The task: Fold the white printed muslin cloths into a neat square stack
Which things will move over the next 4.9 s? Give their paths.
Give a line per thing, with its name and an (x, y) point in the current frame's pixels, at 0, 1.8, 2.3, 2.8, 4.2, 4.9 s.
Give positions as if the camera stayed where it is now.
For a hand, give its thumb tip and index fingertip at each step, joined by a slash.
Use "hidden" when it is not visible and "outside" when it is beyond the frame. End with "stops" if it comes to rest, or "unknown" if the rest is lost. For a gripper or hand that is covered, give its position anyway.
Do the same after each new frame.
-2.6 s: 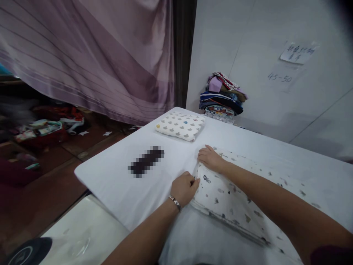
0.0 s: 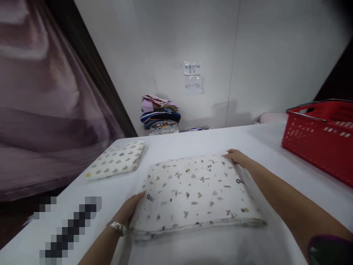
white muslin cloth with small mixed prints: (193, 188) (188, 181) (186, 181) (185, 183) (189, 183) (188, 183)
left hand: (146, 191)/(145, 196) (142, 203)/(135, 202) unknown
right hand: (222, 155)/(224, 153) (238, 191)/(238, 179) (243, 195)/(244, 183) (247, 200)/(246, 183) (218, 207)/(216, 211) (217, 211)/(216, 213)

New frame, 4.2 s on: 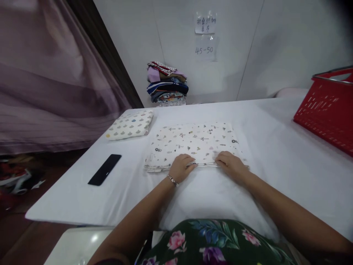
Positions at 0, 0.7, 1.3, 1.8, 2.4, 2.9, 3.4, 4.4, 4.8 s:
left hand: (196, 165)/(195, 161) (195, 165)/(194, 166) (194, 161)/(194, 162) (192, 166)/(193, 164) (190, 160)/(191, 159) (189, 163)/(191, 164) stops
right hand: (218, 161)/(216, 164) (217, 164)/(216, 165) (217, 160)/(215, 162) (216, 164)/(214, 163) (214, 166)/(211, 163) (216, 163)/(211, 162) (215, 164)/(211, 164) (189, 134)/(187, 130) (181, 133)/(181, 128)

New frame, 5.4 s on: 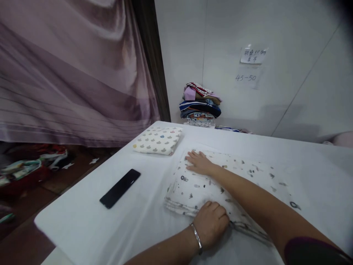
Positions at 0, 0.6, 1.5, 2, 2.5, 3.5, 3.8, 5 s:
white muslin cloth with small mixed prints: (226, 188) (229, 186) (236, 190) (236, 189) stops
left hand: (227, 224)/(224, 224) (226, 219)/(225, 221) (227, 217)/(228, 216) (228, 219)/(229, 218) (256, 229)/(253, 229) (254, 230)/(257, 228) (260, 229)/(260, 231) (261, 235)/(259, 237)
right hand: (188, 167)/(186, 156) (240, 174)/(237, 164) (306, 260)/(289, 242) (308, 254)/(293, 247) (304, 254)/(291, 247) (297, 250)/(286, 242) (294, 251)/(285, 241) (295, 250)/(288, 247)

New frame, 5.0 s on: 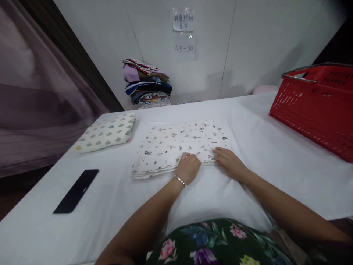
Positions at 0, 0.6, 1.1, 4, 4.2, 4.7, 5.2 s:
white muslin cloth with small mixed prints: (182, 143) (182, 143) (182, 143) (187, 148) stops
left hand: (200, 163)/(200, 166) (200, 164)/(200, 166) (202, 165)/(200, 167) (194, 172)/(196, 170) (183, 176)/(182, 168) (170, 172)/(171, 170) (169, 169)/(171, 171)
right hand: (217, 161)/(215, 162) (219, 159)/(214, 158) (215, 158)/(212, 158) (223, 154)/(223, 151) (203, 162)/(203, 162) (188, 166)/(188, 170) (188, 165)/(189, 169)

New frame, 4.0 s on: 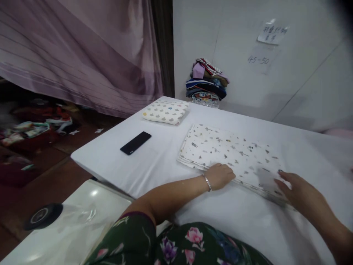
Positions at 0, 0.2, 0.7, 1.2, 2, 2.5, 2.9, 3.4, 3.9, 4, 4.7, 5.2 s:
left hand: (230, 179)/(231, 178) (218, 176)/(219, 169) (209, 165)/(208, 164) (209, 163)/(208, 166) (210, 163)/(207, 163) (208, 164)/(209, 167) (212, 168)/(211, 169) (212, 165)/(212, 166) (211, 163)/(211, 165) (211, 163)/(211, 165) (211, 165)/(211, 167) (211, 170)/(211, 169)
right hand: (271, 179)/(270, 176) (247, 174)/(244, 174) (227, 170)/(225, 173) (229, 169)/(227, 173) (228, 169)/(226, 170) (227, 169)/(226, 170) (227, 168)/(226, 169) (226, 169)/(225, 170) (223, 173)/(223, 170) (225, 172)/(223, 167) (228, 173)/(224, 172) (228, 171)/(224, 169)

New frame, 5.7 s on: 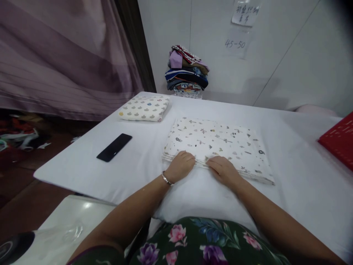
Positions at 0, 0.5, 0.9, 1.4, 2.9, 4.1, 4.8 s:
left hand: (194, 163)/(194, 165) (196, 167)/(199, 159) (194, 162)/(195, 159) (195, 163)/(195, 162) (193, 157)/(192, 158) (177, 144)/(180, 143) (167, 152)/(171, 151)
right hand: (210, 168)/(206, 164) (210, 167)/(206, 162) (209, 165)/(205, 160) (209, 163)/(206, 158) (203, 162)/(202, 160) (203, 155)/(200, 153) (199, 162)/(196, 161)

